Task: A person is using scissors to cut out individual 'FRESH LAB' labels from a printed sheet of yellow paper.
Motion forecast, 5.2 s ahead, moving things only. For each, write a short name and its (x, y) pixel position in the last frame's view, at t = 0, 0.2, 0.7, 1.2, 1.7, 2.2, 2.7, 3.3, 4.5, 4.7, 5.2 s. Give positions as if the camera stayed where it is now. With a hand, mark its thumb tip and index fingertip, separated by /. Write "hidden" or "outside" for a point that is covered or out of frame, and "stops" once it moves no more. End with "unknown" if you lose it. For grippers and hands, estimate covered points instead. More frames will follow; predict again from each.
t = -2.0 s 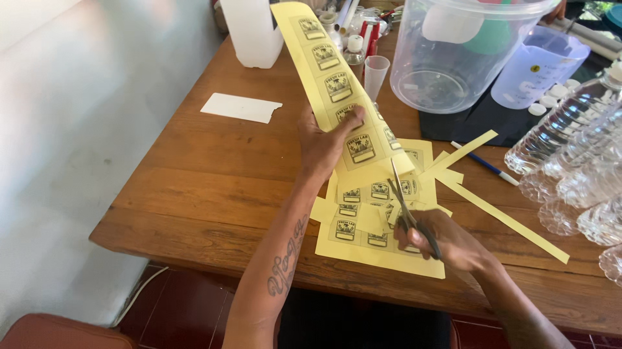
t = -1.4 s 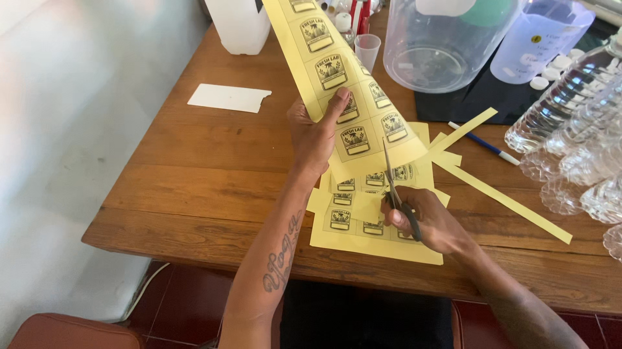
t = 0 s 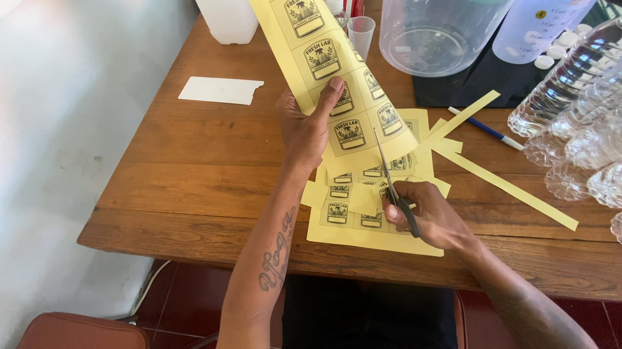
yellow FRESH LAB label sheet: (340, 70) (340, 69) (342, 69) (342, 69) (351, 71) (351, 72) (350, 70) (350, 70) (357, 79) stops
left hand: (346, 74)/(339, 69) (345, 74)/(336, 68) (345, 75)/(336, 68) (345, 76)/(334, 68) (349, 80)/(338, 71) (348, 81)/(339, 72) (379, 103)/(343, 70) (376, 106)/(340, 68) (387, 123)/(361, 87) (387, 122)/(361, 87) (381, 117)/(358, 87)

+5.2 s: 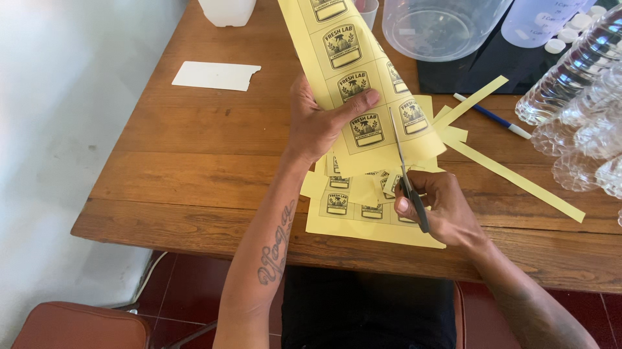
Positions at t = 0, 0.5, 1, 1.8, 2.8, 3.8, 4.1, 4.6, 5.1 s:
yellow FRESH LAB label sheet: (362, 60) (361, 61) (361, 62) (365, 66) (367, 66) (364, 66) (370, 70) stops
left hand: (386, 102)/(362, 69) (389, 101)/(361, 67) (389, 105)/(360, 68) (397, 111)/(370, 76) (378, 106)/(371, 76) (378, 106)/(367, 74) (384, 111)/(378, 84) (386, 111)/(378, 81) (386, 111)/(376, 79)

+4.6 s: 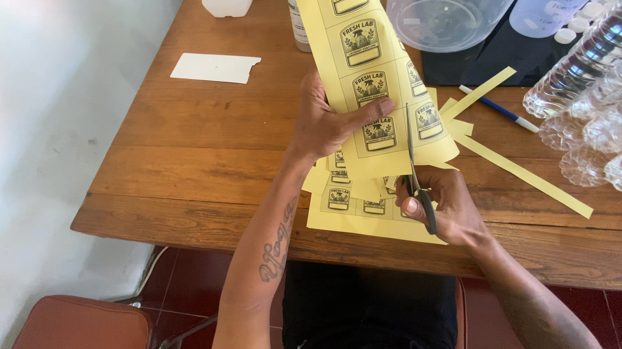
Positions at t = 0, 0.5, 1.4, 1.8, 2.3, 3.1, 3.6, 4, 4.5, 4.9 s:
left hand: (390, 104)/(382, 72) (390, 104)/(380, 70) (404, 115)/(378, 63) (404, 118)/(379, 64) (402, 116)/(375, 64) (402, 115)/(377, 63) (407, 123)/(384, 69) (408, 125)/(385, 71) (404, 119)/(383, 73) (405, 118)/(385, 70)

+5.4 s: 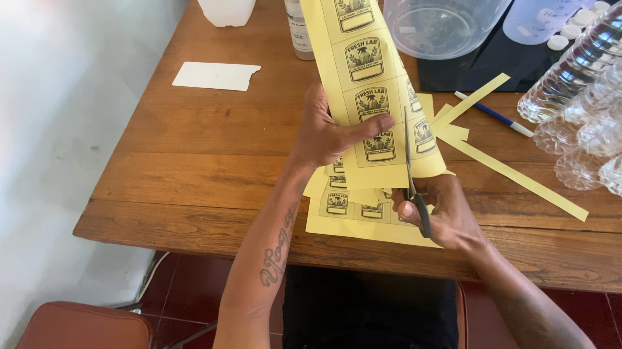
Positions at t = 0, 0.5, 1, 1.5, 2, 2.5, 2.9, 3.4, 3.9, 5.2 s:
yellow FRESH LAB label sheet: (375, 74) (383, 72) (383, 70) (382, 69) (382, 69) (381, 69) (373, 67) (374, 66) (366, 61) (378, 56)
left hand: (398, 128)/(380, 82) (407, 139)/(385, 83) (405, 131)/(383, 82) (410, 134)/(386, 84) (409, 131)/(386, 81) (408, 130)/(384, 78) (404, 128)/(376, 76) (391, 115)/(382, 86) (392, 112)/(381, 83) (403, 128)/(391, 82)
right hand: (394, 205)/(394, 208) (401, 206)/(392, 176) (400, 207)/(393, 168) (397, 204)/(394, 194) (394, 201)/(394, 204) (394, 202)/(395, 204) (406, 208)/(405, 218) (412, 208)/(423, 231) (419, 196)/(419, 212) (404, 199)/(405, 193)

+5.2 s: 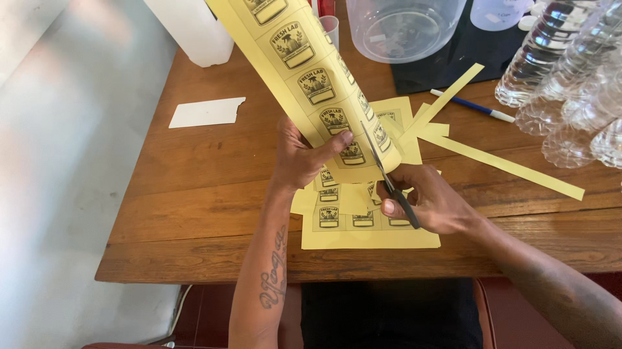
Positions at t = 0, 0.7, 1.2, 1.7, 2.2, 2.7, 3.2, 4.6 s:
yellow FRESH LAB label sheet: (323, 82) (327, 82) (331, 81) stops
right hand: (380, 207)/(385, 200) (378, 207)/(394, 208) (377, 207)/(395, 213) (377, 206)/(394, 211) (373, 198)/(382, 205) (372, 191)/(380, 194) (372, 194)/(382, 200) (374, 199)/(384, 203)

